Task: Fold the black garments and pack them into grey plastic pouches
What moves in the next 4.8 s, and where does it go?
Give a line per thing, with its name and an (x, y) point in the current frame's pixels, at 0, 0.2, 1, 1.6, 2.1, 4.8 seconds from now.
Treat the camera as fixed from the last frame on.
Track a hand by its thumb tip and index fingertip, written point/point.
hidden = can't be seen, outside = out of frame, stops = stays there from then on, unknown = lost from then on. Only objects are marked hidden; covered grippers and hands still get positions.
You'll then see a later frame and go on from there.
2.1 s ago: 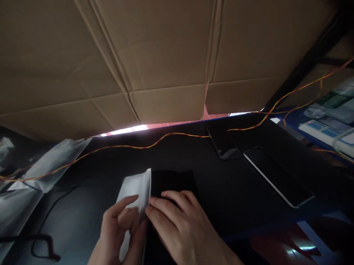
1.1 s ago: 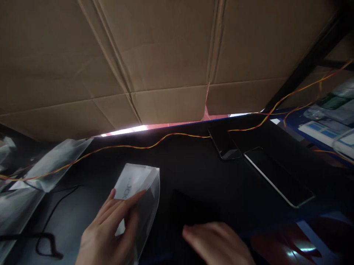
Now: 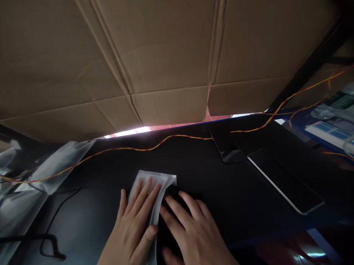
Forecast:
translucent grey plastic pouch: (148, 210) (152, 210) (147, 218) (158, 218) (157, 218) (82, 210)
left hand: (154, 223)/(157, 191) (157, 230)/(159, 193) outside/(159, 200) outside/(163, 199) outside/(163, 197) (125, 220)/(127, 193)
right hand: (157, 250)/(158, 210) (154, 251)/(157, 219) outside/(149, 242) (165, 241)/(154, 214) unknown

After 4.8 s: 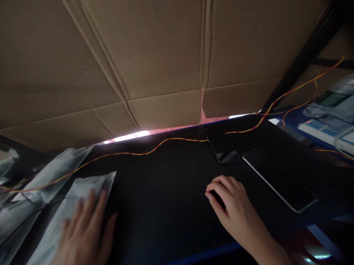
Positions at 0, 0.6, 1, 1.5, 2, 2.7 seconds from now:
translucent grey plastic pouch: (79, 217) (78, 221) (78, 221) (81, 211) (119, 212) (157, 229)
left hand: (122, 226)/(123, 199) (174, 213)/(174, 187) (174, 214)/(174, 186) (115, 200)/(109, 182) (133, 223)/(132, 197) (176, 212)/(180, 188)
right hand: (211, 195)/(206, 196) (189, 212)/(183, 187) (189, 213)/(182, 188) (188, 211)/(182, 188) (189, 211)/(182, 189) (198, 207)/(184, 193)

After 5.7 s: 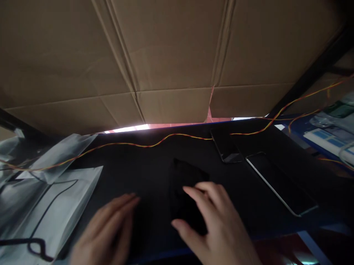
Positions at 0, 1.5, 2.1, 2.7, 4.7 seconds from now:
black garment: (189, 199) (176, 206) (180, 204) (177, 204) (177, 189)
right hand: (183, 211)/(187, 191) (217, 157)/(216, 157) (201, 195)/(195, 171) (192, 210)/(187, 175) (213, 196)/(210, 192)

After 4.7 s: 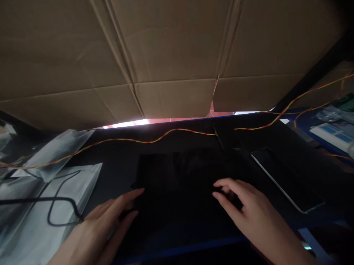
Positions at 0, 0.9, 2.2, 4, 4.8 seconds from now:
translucent grey plastic pouch: (62, 207) (62, 207) (62, 207) (62, 207) (113, 205)
black garment: (180, 188) (185, 186) (205, 197) (184, 202) (183, 203)
left hand: (134, 219)/(141, 194) (145, 184)/(155, 162) (144, 215)/(157, 192) (177, 208)/(181, 180) unknown
right hand: (217, 194)/(214, 189) (221, 157)/(213, 146) (257, 188)/(268, 197) (195, 208)/(181, 189) (169, 248)/(166, 204)

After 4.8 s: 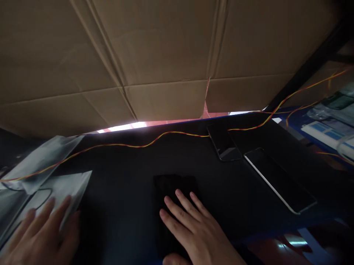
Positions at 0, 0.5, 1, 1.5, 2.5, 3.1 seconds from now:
translucent grey plastic pouch: (98, 217) (127, 215) (138, 221) (140, 218) (153, 222) (153, 226)
black garment: (176, 210) (180, 227) (190, 216) (184, 217) hidden hidden
right hand: (160, 260)/(158, 212) (183, 250)/(169, 241) (210, 228)/(192, 205) (166, 246)/(161, 238) (159, 263)/(157, 250) (156, 242)/(144, 217)

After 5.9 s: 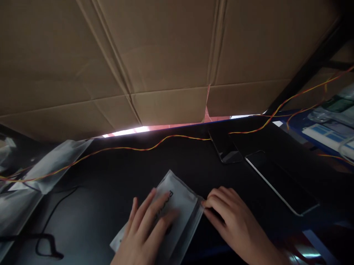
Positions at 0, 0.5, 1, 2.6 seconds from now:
translucent grey plastic pouch: (165, 222) (124, 216) (72, 208) (158, 226)
right hand: (209, 204)/(206, 210) (208, 205)/(198, 192) (189, 207)/(187, 181) (193, 204)/(190, 179)

